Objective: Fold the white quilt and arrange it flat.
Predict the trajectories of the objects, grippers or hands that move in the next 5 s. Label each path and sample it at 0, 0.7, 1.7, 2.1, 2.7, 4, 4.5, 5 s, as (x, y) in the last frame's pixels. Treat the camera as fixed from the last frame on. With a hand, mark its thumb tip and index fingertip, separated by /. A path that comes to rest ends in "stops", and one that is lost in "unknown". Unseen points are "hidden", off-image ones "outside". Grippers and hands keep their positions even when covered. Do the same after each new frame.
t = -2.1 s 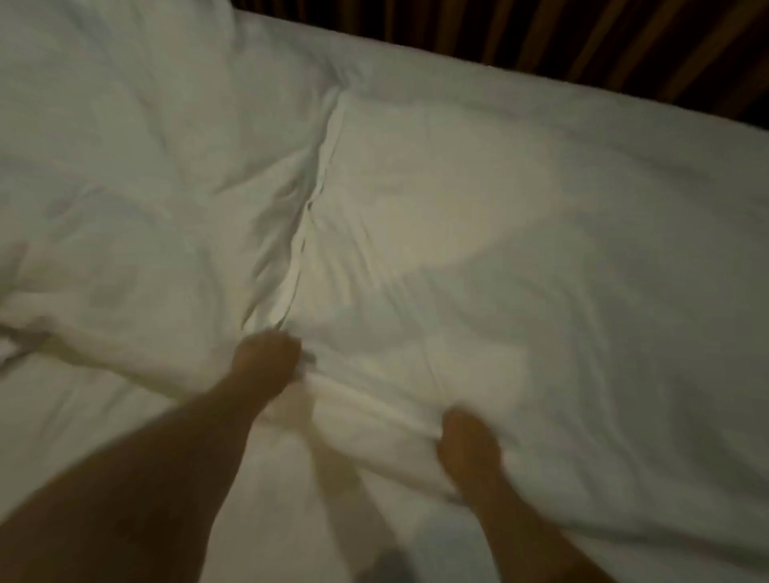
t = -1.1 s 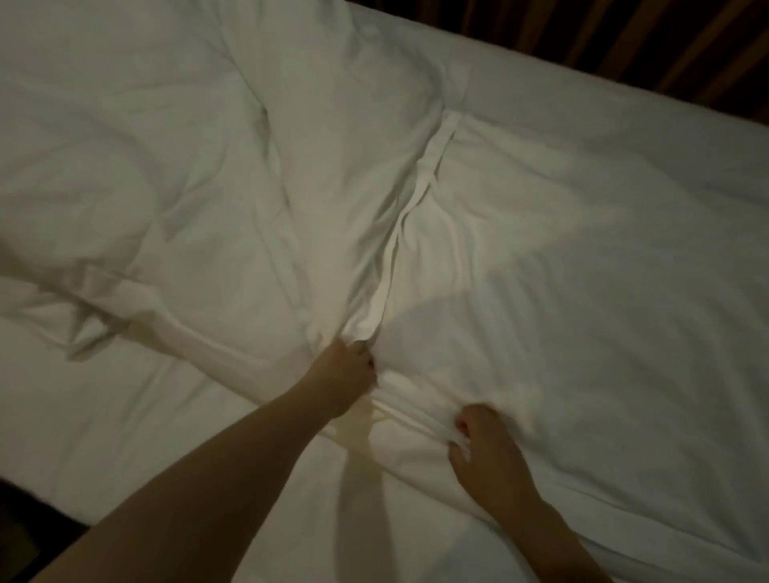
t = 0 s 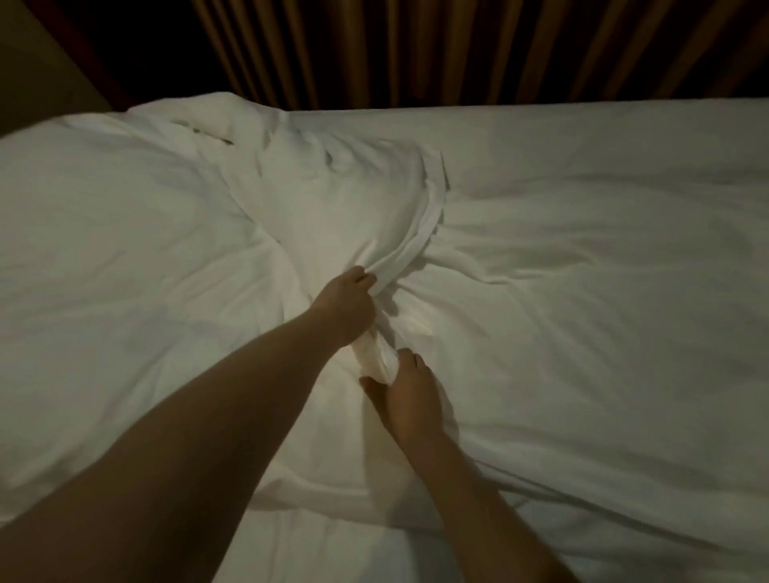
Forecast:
white quilt: (396, 313) (400, 309) (309, 300) (290, 303) (257, 319) (280, 315) (256, 309) (192, 273)
left hand: (363, 311)/(357, 309) (339, 321)/(357, 288) (260, 372)/(235, 364) (216, 292)/(211, 292) (195, 374)/(201, 359) (177, 298)/(200, 290) (208, 229)/(201, 243) (40, 167)/(66, 153)
right hand: (364, 368)/(393, 352) (352, 386)/(370, 376) (311, 491)/(341, 439) (285, 393)/(316, 359) (318, 411)/(322, 401) (188, 345)/(218, 315) (168, 343)/(188, 324) (194, 308)/(204, 291)

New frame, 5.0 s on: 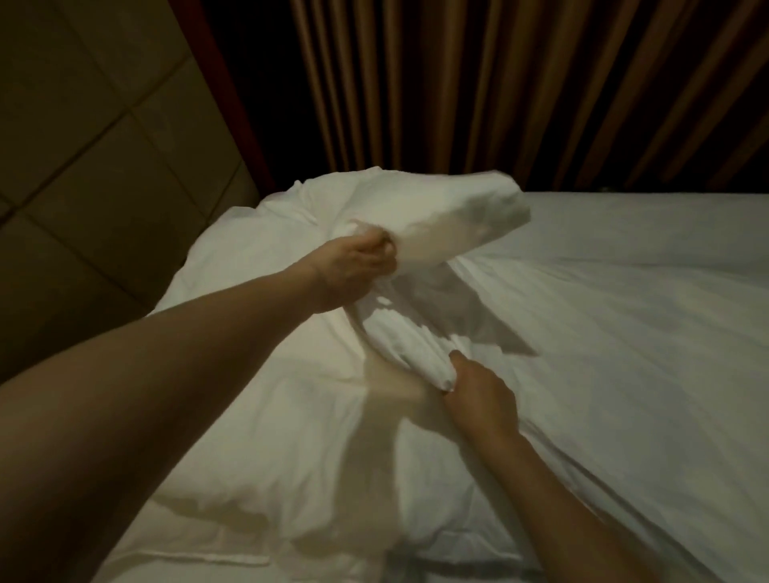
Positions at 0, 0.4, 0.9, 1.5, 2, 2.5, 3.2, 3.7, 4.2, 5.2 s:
white quilt: (457, 349) (481, 363) (451, 311) (415, 269) (436, 348) (404, 361) (372, 363) (300, 353) (258, 347) (279, 344)
left hand: (360, 264)/(364, 252) (357, 287)/(360, 281) (271, 199)/(303, 176) (203, 170)/(219, 125) unknown
right hand: (448, 376)/(448, 361) (444, 392)/(444, 380) (518, 296)/(523, 291) (560, 238)/(561, 221) (455, 370)/(455, 345) (395, 421)/(391, 408) (350, 462)/(345, 431) (169, 465)/(173, 428) (167, 397)/(164, 372) (95, 428)/(112, 420)

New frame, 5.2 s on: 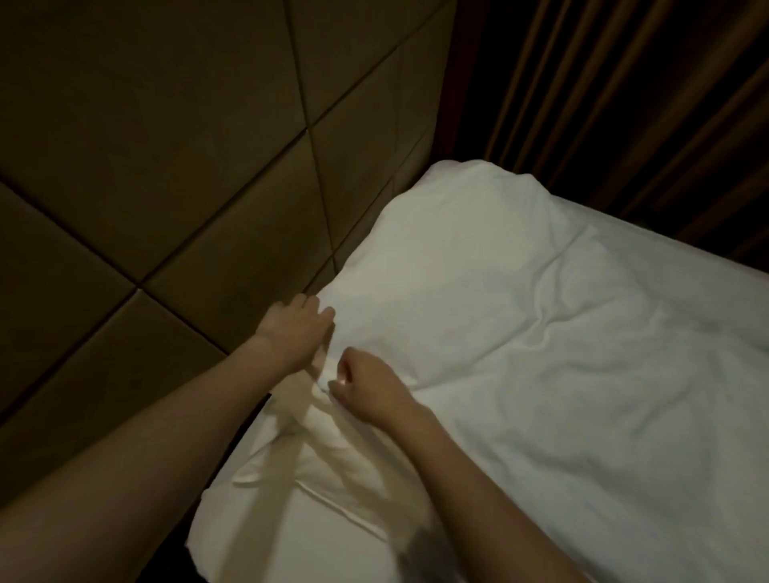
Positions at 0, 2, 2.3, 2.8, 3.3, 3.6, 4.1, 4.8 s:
white quilt: (535, 373) (457, 238) (472, 266) (477, 270) (486, 295) (468, 319) (573, 398) (740, 497)
left hand: (310, 339)/(326, 316) (373, 225)/(353, 227) (370, 273)/(350, 277) (365, 282)/(348, 290) (375, 301)/(361, 279) (373, 311)/(362, 288) (388, 368)/(374, 323) outside/(563, 490)
right hand: (334, 378)/(344, 373) (426, 116)/(420, 110) (360, 218)/(365, 203) (357, 240)/(363, 239) (368, 246)/(366, 255) (492, 275)/(506, 259) (486, 376)/(502, 341) outside/(618, 534)

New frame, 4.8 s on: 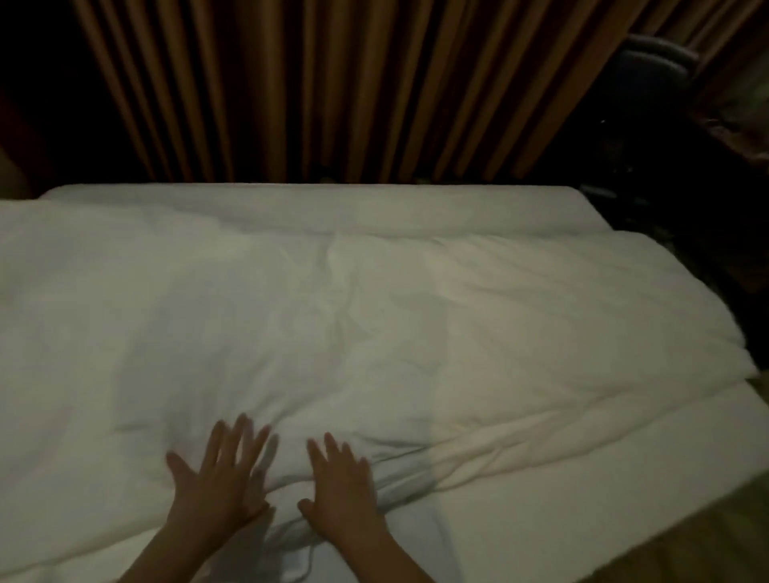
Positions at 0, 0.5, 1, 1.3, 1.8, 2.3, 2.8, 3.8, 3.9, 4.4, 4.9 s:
white quilt: (361, 349) (293, 366) (250, 354) (261, 379) (196, 378) (81, 362) (57, 358) (151, 373) (149, 376) (264, 365) (454, 335)
left hand: (266, 552)/(253, 438) (185, 526)/(240, 445) (135, 474)/(147, 457) (113, 512)/(131, 458) outside outside (0, 449)/outside outside outside (76, 420)/(86, 403) (372, 382)/(368, 367)
right hand: (301, 497)/(310, 434) (316, 493)/(309, 458) (295, 428)/(285, 411) (277, 528)/(265, 510) (28, 476)/outside outside outside outside/(6, 366) (6, 362)/(12, 361) (145, 304)/(146, 297) (403, 292)/(390, 286)

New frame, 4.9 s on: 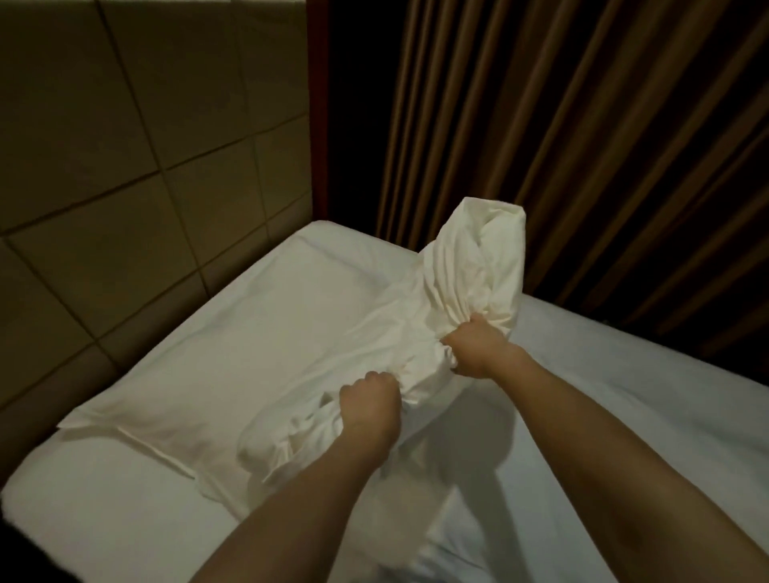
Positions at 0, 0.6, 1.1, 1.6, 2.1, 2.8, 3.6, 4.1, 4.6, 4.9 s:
white quilt: (469, 415) (477, 436) (479, 435) (468, 447) (462, 455) (463, 480) (459, 467) (464, 463) (489, 481) (519, 494)
left hand: (377, 396)/(383, 388) (440, 444)/(440, 433) (549, 532)/(521, 497) (523, 469)/(475, 427) (575, 480)/(531, 434) (590, 542)/(568, 497) (551, 478)/(519, 442) (460, 497)/(415, 471) outside/(529, 537) outside/(565, 570)
right hand: (447, 358)/(443, 350) (491, 399)/(484, 387) (563, 439)/(539, 425) (473, 395)/(466, 368) (495, 358)/(499, 328) (548, 376)/(575, 369) (521, 391)/(532, 368) (476, 431)/(478, 403) (523, 507)/(523, 471) (577, 531)/(584, 502)

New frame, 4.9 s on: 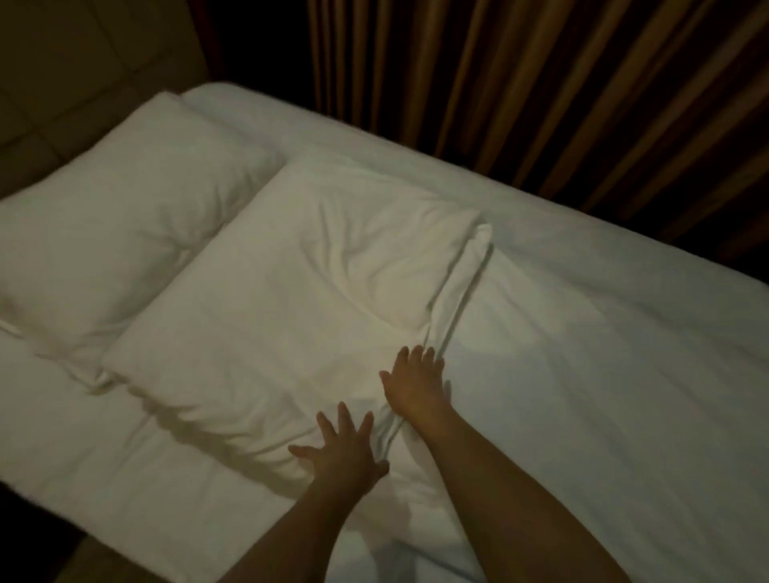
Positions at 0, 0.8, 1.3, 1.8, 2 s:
white quilt: (421, 361) (472, 359) (692, 466) outside outside
left hand: (392, 457)/(369, 402) outside outside outside outside
right hand: (387, 368)/(410, 343) outside unknown

